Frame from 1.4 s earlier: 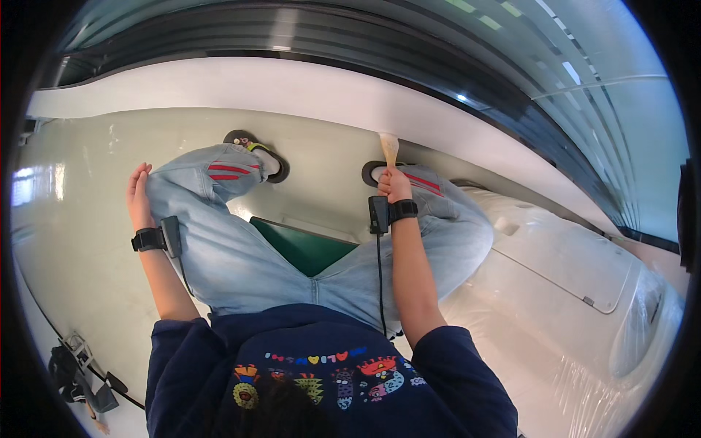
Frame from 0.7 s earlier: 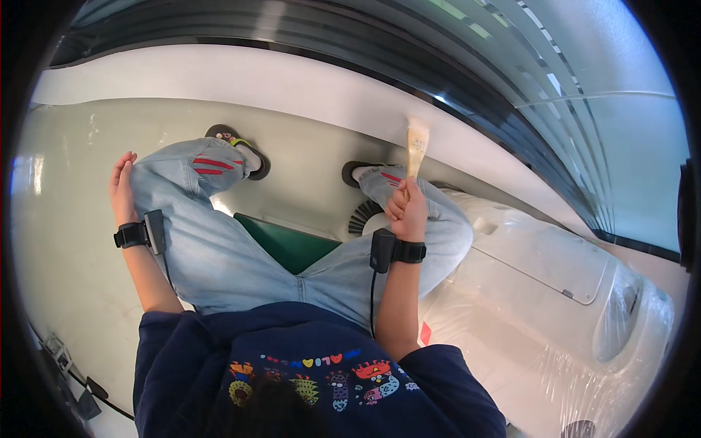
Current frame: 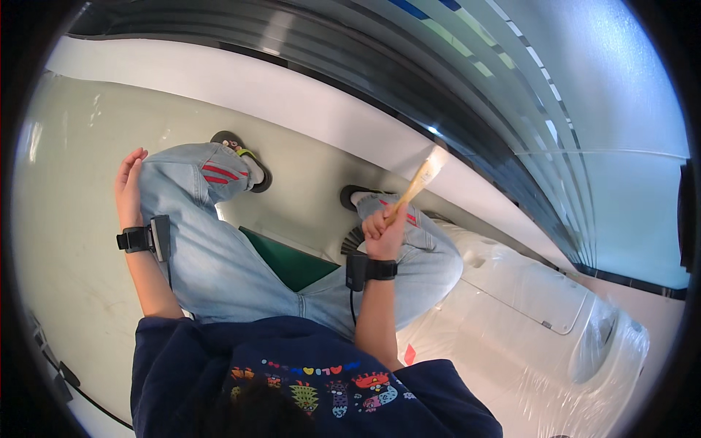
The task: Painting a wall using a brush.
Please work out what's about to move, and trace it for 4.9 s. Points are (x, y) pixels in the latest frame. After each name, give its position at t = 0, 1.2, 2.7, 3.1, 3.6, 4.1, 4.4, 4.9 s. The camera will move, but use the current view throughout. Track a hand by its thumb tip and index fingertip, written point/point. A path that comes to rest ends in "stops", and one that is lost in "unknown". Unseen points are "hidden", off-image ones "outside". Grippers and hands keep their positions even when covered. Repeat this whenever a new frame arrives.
wooden-handled paintbrush: (417, 183) (421, 191) (393, 187) (403, 184) (360, 180) (364, 182) (394, 181) (374, 168)
right hand: (407, 202)/(388, 211) (419, 208)/(404, 222) (386, 194)/(375, 212) (400, 192)/(374, 208) (359, 184)/(345, 204) (360, 187)/(350, 207) (387, 192)/(371, 214) (362, 177)/(342, 196)

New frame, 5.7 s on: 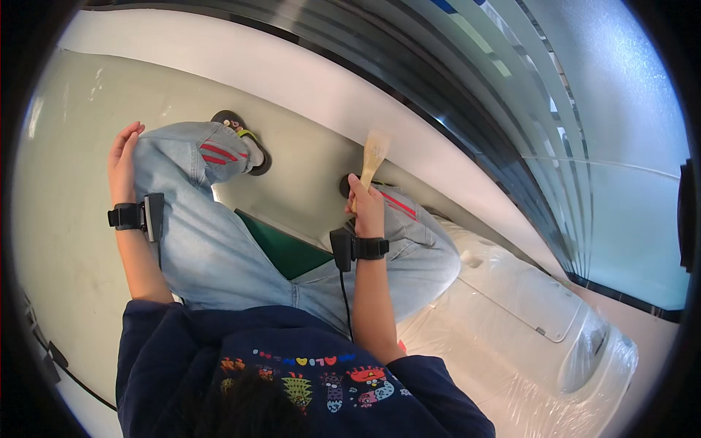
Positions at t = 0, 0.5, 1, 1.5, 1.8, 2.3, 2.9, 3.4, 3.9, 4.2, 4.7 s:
wooden-handled paintbrush: (369, 168) (377, 155) (334, 173) (361, 166) (387, 165) (382, 160) (352, 169) (372, 180) (405, 188) (367, 174) (394, 182)
right hand: (351, 173)/(351, 190) (364, 168)/(344, 188) (333, 172)/(323, 192) (345, 167)/(344, 187) (361, 171)/(358, 195) (378, 171)/(355, 187) (351, 176)/(335, 189) (368, 186)/(355, 194) (404, 195)/(384, 194) (376, 182)/(357, 191) (395, 190)/(376, 196)

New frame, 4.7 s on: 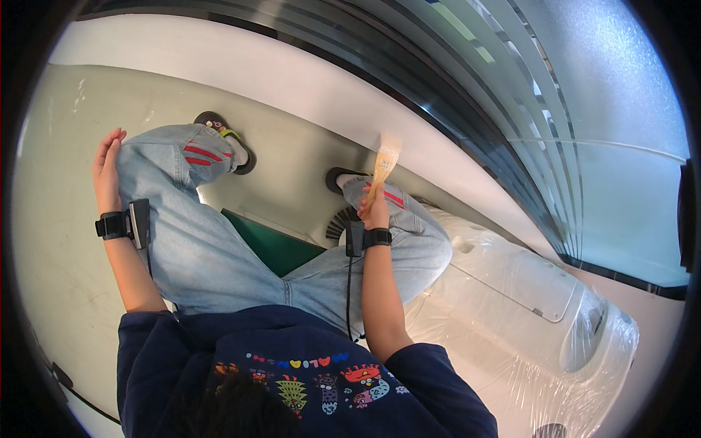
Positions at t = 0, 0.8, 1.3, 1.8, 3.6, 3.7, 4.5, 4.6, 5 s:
wooden-handled paintbrush: (381, 172) (355, 165) (430, 193) (451, 197) (363, 173) (364, 173) (379, 165) (383, 169) (448, 190)
right hand: (383, 180)/(364, 187) (365, 174)/(350, 188) (433, 210)/(426, 211) (448, 213)/(439, 211) (353, 180)/(351, 179) (353, 180)/(351, 179) (376, 172)/(367, 172) (385, 171)/(374, 171) (454, 228)/(433, 201)

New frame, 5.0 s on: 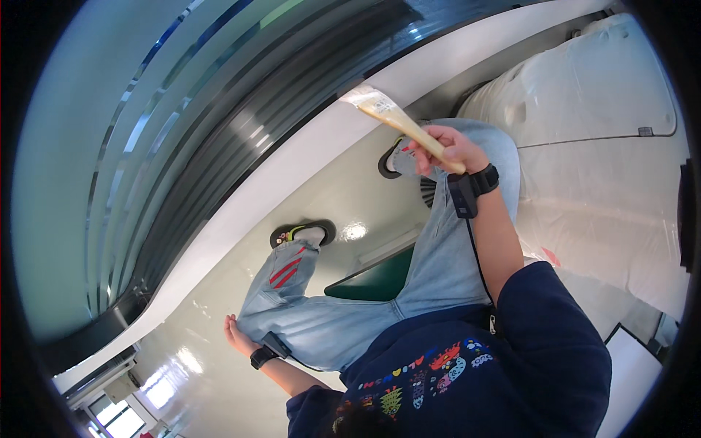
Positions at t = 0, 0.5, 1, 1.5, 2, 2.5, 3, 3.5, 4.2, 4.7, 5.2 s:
wooden-handled paintbrush: (403, 125) (370, 148) (372, 150) (365, 144) (378, 152) (347, 181) (405, 130) (436, 104) (421, 108) hidden (481, 21)
right hand: (448, 149)/(411, 143) (368, 174)/(364, 173) (366, 162)/(369, 168) (366, 186)/(359, 173) (370, 174)/(371, 176) (363, 200)/(363, 200) (415, 147)/(414, 132) (433, 125)/(441, 111) (432, 141)/(438, 125) outside (506, 42)/(503, 24)

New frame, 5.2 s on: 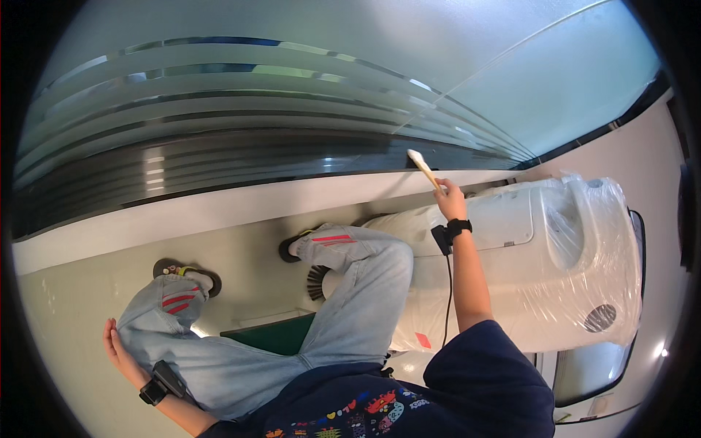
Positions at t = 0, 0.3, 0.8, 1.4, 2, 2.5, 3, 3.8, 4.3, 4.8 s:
wooden-handled paintbrush: (427, 172) (433, 179) (395, 194) (293, 236) (355, 212) (347, 222) (410, 202) (391, 209) stops
right hand: (436, 190)/(439, 179) (438, 194)/(441, 184) (374, 217)/(397, 198) (306, 257)/(306, 234) (342, 235)/(351, 225) (355, 248)/(356, 232) (409, 220)/(413, 212) (388, 221)/(394, 213) (397, 223)/(394, 215) (396, 220)/(392, 216)

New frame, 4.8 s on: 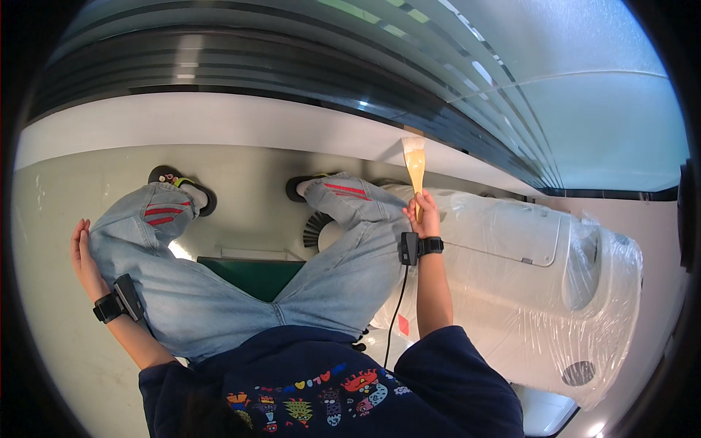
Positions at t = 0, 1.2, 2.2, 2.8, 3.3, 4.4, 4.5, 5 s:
wooden-handled paintbrush: (416, 176) (315, 160) (338, 164) (307, 164) (334, 165) (387, 173) (400, 170) (317, 164)
right hand: (418, 191)/(416, 186) (322, 193)/(327, 176) (330, 183)/(335, 196) (299, 191)/(301, 205) (328, 177)/(330, 183) (390, 176)/(386, 172) (399, 178)/(396, 173) (326, 177)/(324, 173)

